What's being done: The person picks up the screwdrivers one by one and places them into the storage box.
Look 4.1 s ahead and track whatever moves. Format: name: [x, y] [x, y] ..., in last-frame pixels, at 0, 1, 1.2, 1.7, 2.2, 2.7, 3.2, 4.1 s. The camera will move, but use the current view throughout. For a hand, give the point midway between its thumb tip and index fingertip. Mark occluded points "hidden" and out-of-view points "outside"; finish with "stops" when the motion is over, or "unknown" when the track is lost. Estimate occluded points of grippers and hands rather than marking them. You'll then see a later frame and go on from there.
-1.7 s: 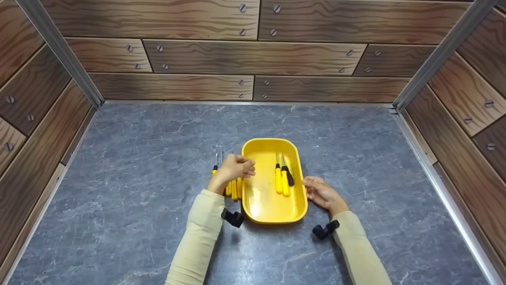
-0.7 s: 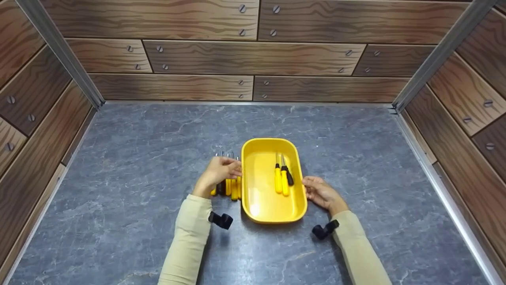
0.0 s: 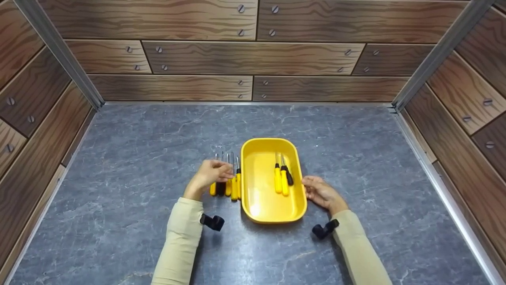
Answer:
yellow-handled screwdriver with black collar: [213, 188] [213, 188] [213, 188] [213, 188] [213, 188] [215, 173] stops
left hand: [239, 170] [226, 175] [224, 176] [219, 180] [222, 183] stops

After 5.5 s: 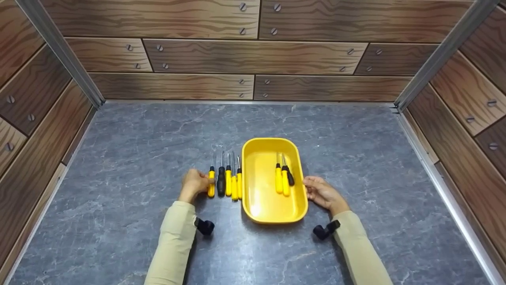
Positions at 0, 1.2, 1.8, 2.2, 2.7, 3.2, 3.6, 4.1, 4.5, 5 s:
yellow-handled screwdriver with black collar: [212, 175] [212, 171] [215, 170] [217, 169] [221, 168] [226, 166] [230, 164] [233, 164] [237, 164] [241, 162]
left hand: [220, 184] [222, 182] [224, 179] [227, 178] [230, 177] [236, 175] [239, 173] [243, 173] [247, 172] [251, 171]

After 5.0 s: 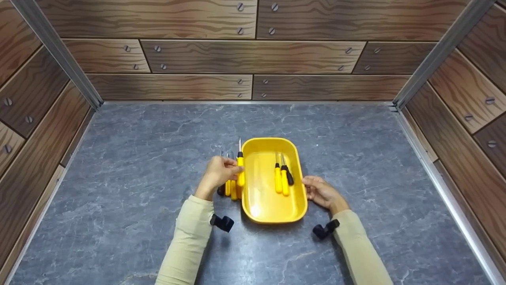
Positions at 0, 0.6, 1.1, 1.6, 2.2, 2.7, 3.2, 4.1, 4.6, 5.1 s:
yellow-handled screwdriver with black collar: [240, 162] [245, 161] [248, 159] [253, 160] [258, 159] [261, 159] [264, 158] [269, 160] [272, 162] [272, 167]
left hand: [250, 171] [254, 169] [257, 168] [261, 169] [267, 169] [270, 168] [274, 168] [276, 170] [280, 172] [281, 176]

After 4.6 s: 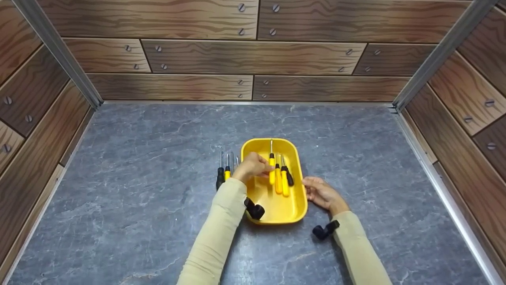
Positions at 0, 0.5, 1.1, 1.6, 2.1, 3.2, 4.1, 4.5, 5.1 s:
yellow-handled screwdriver with black collar: [272, 162] [272, 168] [272, 171] stops

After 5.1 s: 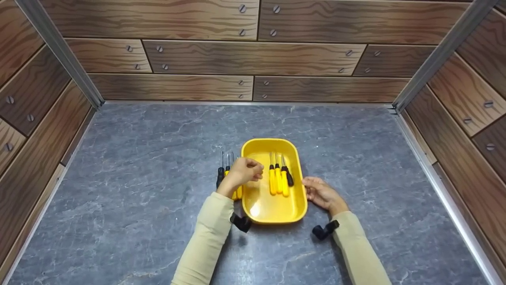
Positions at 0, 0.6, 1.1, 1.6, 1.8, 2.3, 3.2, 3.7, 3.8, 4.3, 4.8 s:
left hand: [270, 171] [258, 169] [252, 172] [247, 175] [244, 176] [238, 177] [227, 181] [226, 185] [227, 185] stops

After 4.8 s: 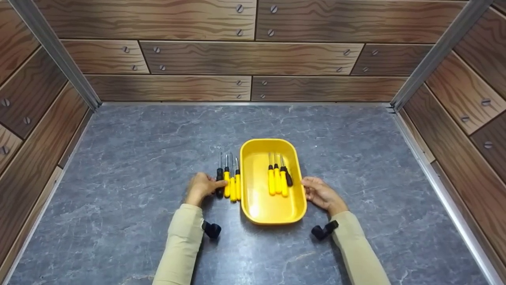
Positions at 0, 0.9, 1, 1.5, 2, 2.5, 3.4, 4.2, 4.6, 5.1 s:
long black-handled screwdriver: [220, 175] [219, 175] [218, 175] [213, 169] [214, 167] [214, 166] [219, 163] [230, 161] [234, 162] [241, 163]
left hand: [229, 188] [228, 187] [228, 186] [226, 182] [226, 179] [227, 178] [232, 176] [241, 175] [247, 175] [253, 177]

